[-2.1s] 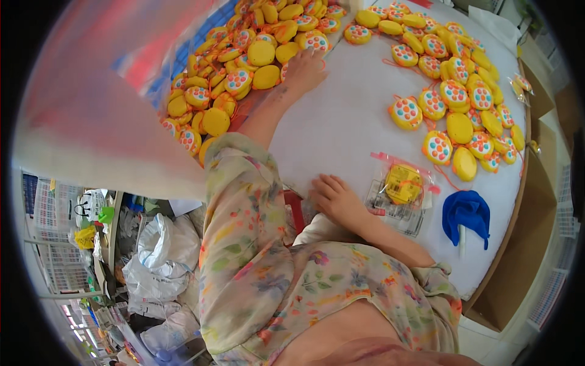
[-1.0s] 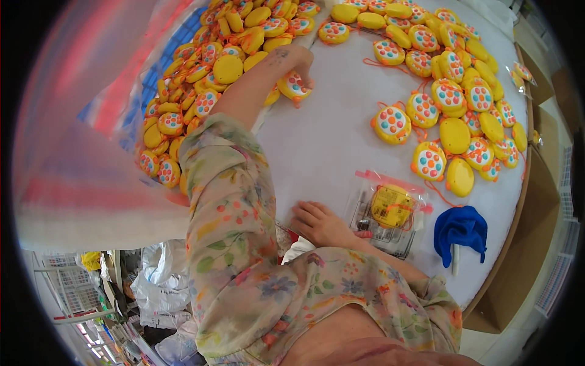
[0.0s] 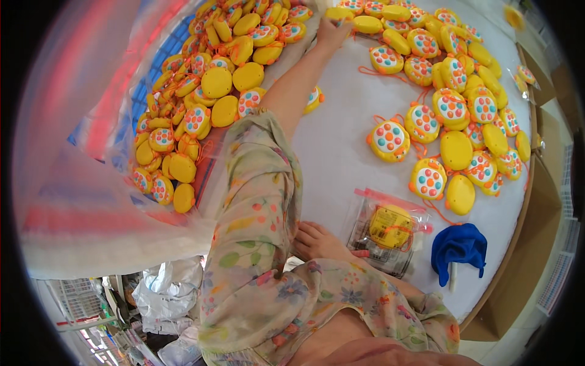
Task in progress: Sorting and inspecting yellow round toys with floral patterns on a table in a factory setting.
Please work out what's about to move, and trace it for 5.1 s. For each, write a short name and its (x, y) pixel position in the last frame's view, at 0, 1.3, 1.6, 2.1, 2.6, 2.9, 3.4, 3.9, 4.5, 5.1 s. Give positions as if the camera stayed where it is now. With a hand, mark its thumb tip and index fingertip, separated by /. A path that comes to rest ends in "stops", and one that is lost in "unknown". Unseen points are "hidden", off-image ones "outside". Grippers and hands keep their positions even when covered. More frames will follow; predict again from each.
yellow duck pop toy: (300, 14) (300, 14) (300, 14) (300, 14) (305, 12) (307, 22) (323, 57) (324, 104) (326, 158) (259, 289)
yellow duck pop toy: hidden hidden (276, 106) (262, 152) stops
yellow duck pop toy: hidden (303, 40) (303, 69) (306, 77) (306, 77) (306, 77) (306, 77) (305, 112) (299, 128) (289, 153)
yellow duck pop toy: hidden (250, 66) (244, 85) (271, 134) stops
left hand: (351, 21)/(344, 22) (302, 53)/(296, 33) (299, 86)/(297, 61) (298, 28)/(289, 23) (313, 17)/(290, 5) (314, 29)/(297, 15) (327, 71)/(323, 47) (326, 116)/(330, 87) (333, 151)/(338, 113) (301, 249)/(267, 225)
right hand: (302, 254)/(291, 238) (309, 247)/(297, 231) (309, 243)/(297, 227) (309, 248)/(298, 230) (307, 250)/(295, 231) (307, 252)/(295, 234) (310, 246)/(298, 227) (310, 239)/(299, 225) (309, 229)/(298, 219) (304, 235)/(297, 223)

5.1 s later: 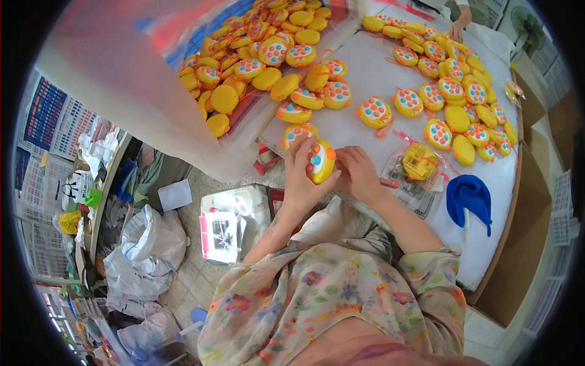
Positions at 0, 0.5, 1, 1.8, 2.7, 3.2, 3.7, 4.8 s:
yellow duck pop toy: (320, 161) (315, 178) (311, 173) (312, 170) (314, 176) (313, 174) (312, 176) (321, 159)
left hand: (337, 174)/(316, 137) (321, 195)/(305, 153) (316, 172)/(309, 155) (332, 179)/(313, 144) (324, 172)/(315, 150) (336, 186)/(314, 148) (324, 172)/(321, 156) (342, 177)/(328, 146)
right hand: (336, 171)/(331, 158) (336, 168)/(331, 151) (339, 165)/(340, 142) (342, 161)/(333, 147) (348, 163)/(328, 151) (347, 160)/(332, 148) (333, 173)/(326, 157) (355, 162)/(356, 143)

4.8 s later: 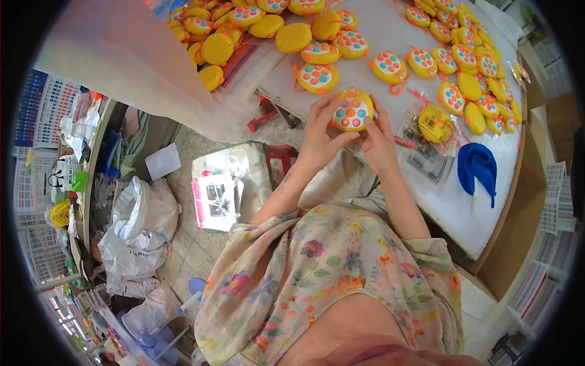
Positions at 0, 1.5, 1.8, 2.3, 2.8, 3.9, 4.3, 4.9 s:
yellow duck pop toy: (352, 111) (365, 165) (435, 61) hidden hidden hidden hidden hidden
yellow duck pop toy: (317, 77) (317, 77) (335, 83) (347, 98) (402, 143) (417, 166) (423, 162) (401, 160)
left hand: (354, 133)/(341, 98) (336, 119)/(336, 106) (341, 104)/(336, 82) (353, 122)/(342, 98) (382, 146)/(372, 112) (371, 145)/(374, 123) (388, 180)/(385, 128) (365, 146)/(373, 132)
right hand: (370, 117)/(369, 97) (376, 155)/(365, 130) (437, 113)/(427, 94) (468, 174)/(457, 142) (404, 141)/(405, 114) (387, 167)/(395, 133) (411, 163)/(398, 135) (384, 163)/(383, 136)

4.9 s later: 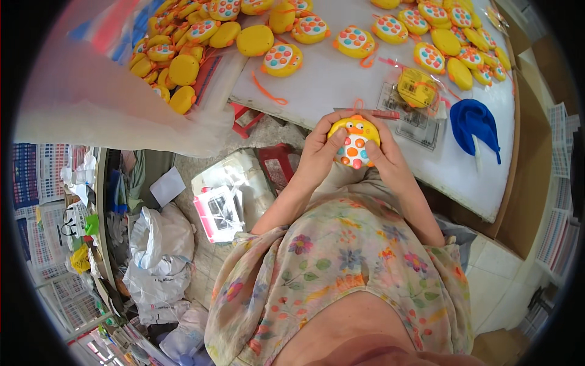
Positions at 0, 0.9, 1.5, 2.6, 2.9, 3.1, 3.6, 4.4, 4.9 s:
yellow duck pop toy: (282, 59) (320, 86) (344, 117) (345, 124) (339, 129) (339, 128) (341, 113) hidden hidden
yellow duck pop toy: (310, 29) (310, 29) (310, 29) (310, 29) (310, 29) (310, 29) (310, 29) (312, 30) (314, 51)
left hand: (343, 129)/(350, 112) (326, 105)/(310, 93) (351, 133)/(335, 91) (354, 144)/(342, 96) (337, 122)/(337, 105) (335, 119)/(331, 97) (347, 117)/(339, 86) (320, 55)/(309, 34) (326, 67)/(308, 44)
right hand: (367, 142)/(362, 114) (339, 129)/(347, 94) (364, 110)/(357, 92) (370, 116)/(351, 98) (356, 132)/(347, 98) (344, 134)/(348, 96) (366, 102)/(348, 86) (356, 70)/(346, 62) (348, 83)/(339, 81)

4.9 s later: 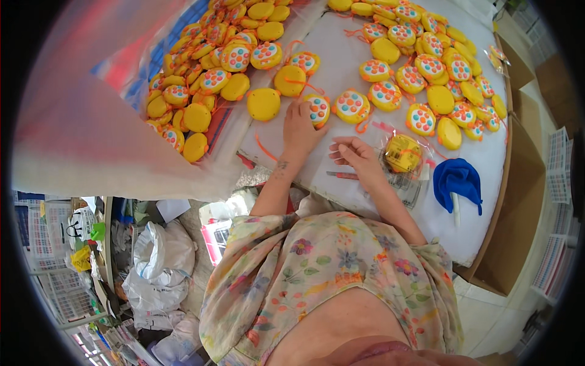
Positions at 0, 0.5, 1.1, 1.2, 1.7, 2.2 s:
yellow duck pop toy: (315, 111) (354, 131) (347, 144) (346, 145) (349, 145) (349, 149)
left hand: (326, 125)/(310, 103) (352, 151)/(337, 118) (343, 137)/(342, 119) (343, 137)/(342, 120) (340, 136)/(341, 118) (342, 140)/(345, 125)
right hand: (341, 147)/(334, 143) (369, 133)/(362, 122) (364, 143)/(358, 122) (365, 142)/(357, 122) (346, 162)/(359, 119) (354, 146)/(355, 128)

